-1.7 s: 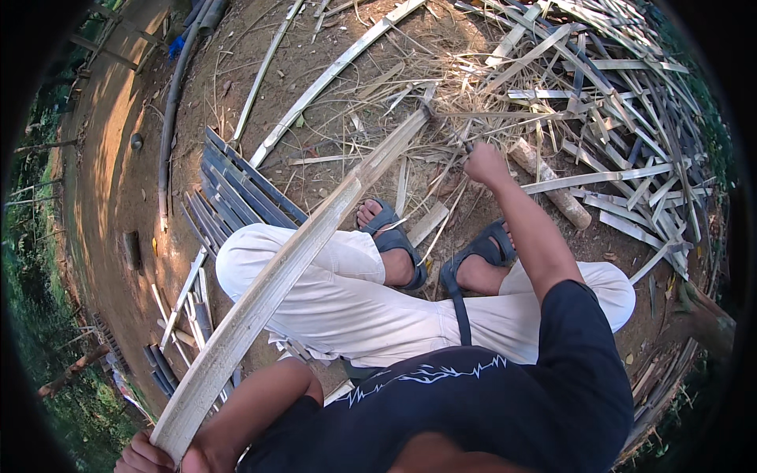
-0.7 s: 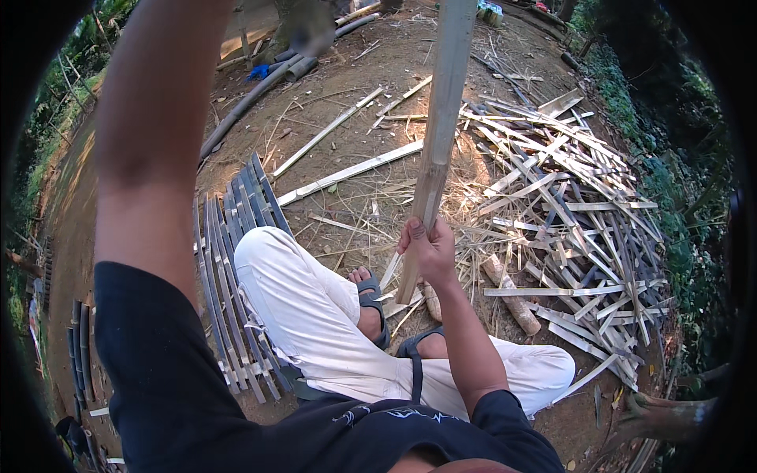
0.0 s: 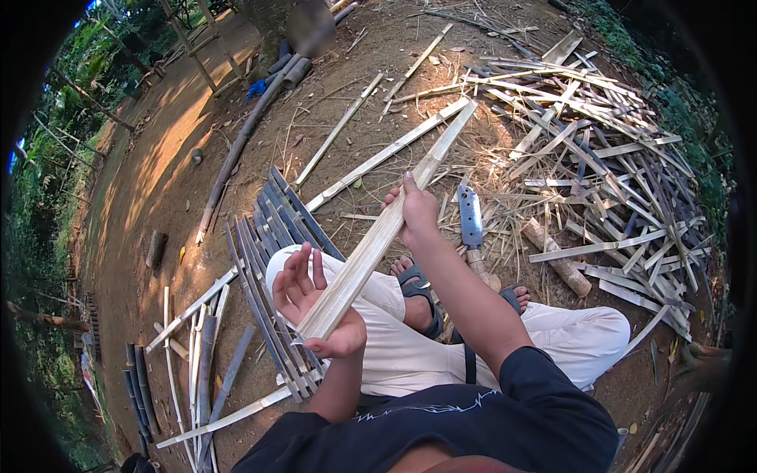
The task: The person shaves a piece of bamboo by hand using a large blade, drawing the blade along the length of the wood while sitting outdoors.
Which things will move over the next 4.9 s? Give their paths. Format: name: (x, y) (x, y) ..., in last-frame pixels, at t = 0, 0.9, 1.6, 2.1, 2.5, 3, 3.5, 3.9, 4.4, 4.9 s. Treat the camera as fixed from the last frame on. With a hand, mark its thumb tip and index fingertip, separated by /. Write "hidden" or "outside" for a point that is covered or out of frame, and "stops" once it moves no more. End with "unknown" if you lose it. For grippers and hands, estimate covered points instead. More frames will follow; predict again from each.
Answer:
long split bamboo strip: (388, 225) (329, 226) (392, 250) (400, 236) (366, 261) (377, 245) (405, 216) (370, 220) (359, 239) (364, 240)
machete with holes and wooden handle: (472, 228) (475, 229) (419, 230) (402, 276) (412, 253) (446, 229) (416, 237) (442, 214) (435, 224) (443, 207)
left hand: (307, 348)/(280, 270) (106, 283)/(165, 273) (144, 385)/(200, 354) (154, 363)/(196, 349) (161, 352)/(199, 346) (168, 339)/(208, 339) (190, 314)/(221, 323) (73, 303)/(127, 318) (86, 353)/(136, 355) (95, 353)/(138, 356)
right hand: (411, 173)/(401, 185) (470, 257)/(476, 260) (443, 309)/(450, 284) (435, 301)/(444, 293) (446, 296)/(454, 288) (462, 277)/(468, 274) (453, 285)/(459, 276) (444, 277)/(452, 271) (438, 283)/(447, 279) (452, 255)/(457, 256)

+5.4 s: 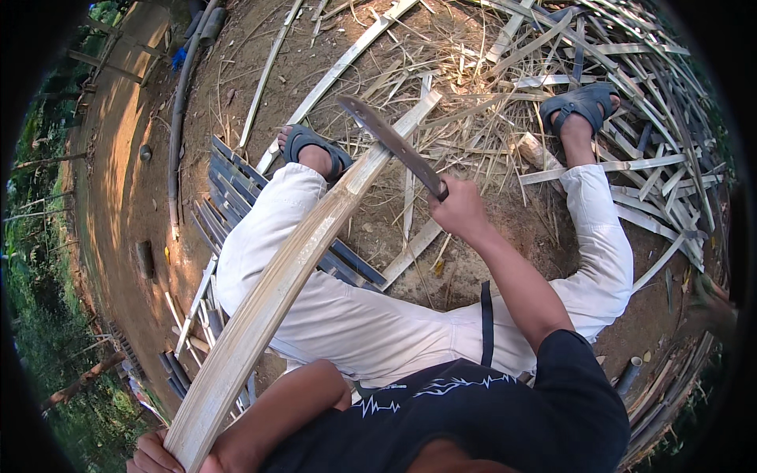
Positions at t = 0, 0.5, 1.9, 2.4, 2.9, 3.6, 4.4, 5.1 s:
long split bamboo strip: (310, 236) (302, 228) (309, 266) (314, 277) (308, 262) (325, 262) (325, 248) (321, 249)
machete with holes and wooden handle: (400, 149) (455, 125) (290, 343) (366, 206) (422, 146) (457, 116) (446, 132) (463, 129)
right hand: (438, 193)/(443, 191) (460, 161)/(467, 162) (383, 319)/(389, 296) (428, 242)/(436, 238) (453, 202)/(457, 203) (469, 155)/(476, 156) (458, 176)/(463, 180) (469, 165)/(474, 167)

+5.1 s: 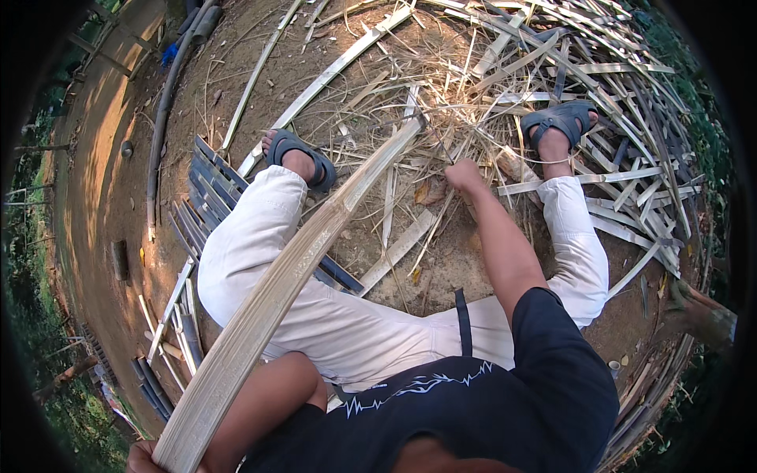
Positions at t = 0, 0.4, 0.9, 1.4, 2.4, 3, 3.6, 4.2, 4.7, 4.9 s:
long split bamboo strip: (304, 251) (301, 258) (164, 265) (36, 247) (195, 265) (243, 284) (240, 284) (239, 264) (225, 264) (233, 266)
machete with holes and wooden handle: (438, 142) (439, 134) (443, 201) (439, 197) (444, 204) (340, 227) (305, 230) (387, 178) (387, 178) (321, 221)
right hand: (443, 176)/(447, 178) (446, 169)/(450, 175) (439, 237)/(450, 239) (439, 235)/(453, 231) (434, 248)/(443, 253) (384, 283)/(397, 274) (358, 296)/(377, 278) (406, 216)/(410, 234) (391, 196)/(388, 211) (346, 238)/(353, 253)

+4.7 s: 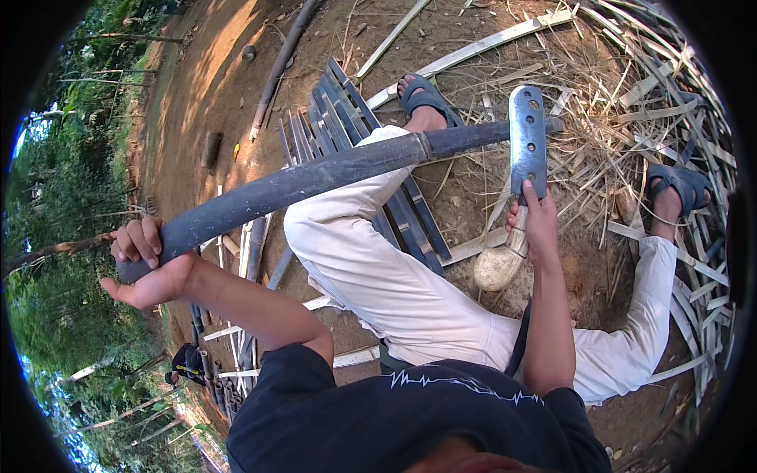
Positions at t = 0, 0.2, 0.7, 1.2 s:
long split bamboo strip: (343, 169) (350, 174) (351, 194) (343, 198)
machete with holes and wooden handle: (529, 160) (456, 169) (477, 179) (408, 200)
left hand: (102, 281)/(122, 260) (103, 293)/(125, 277) (117, 309)/(135, 302) (123, 301)/(143, 298)
right hand: (527, 178)/(517, 192) (475, 197)/(473, 214) (471, 215)/(463, 231) (439, 243)/(436, 255)

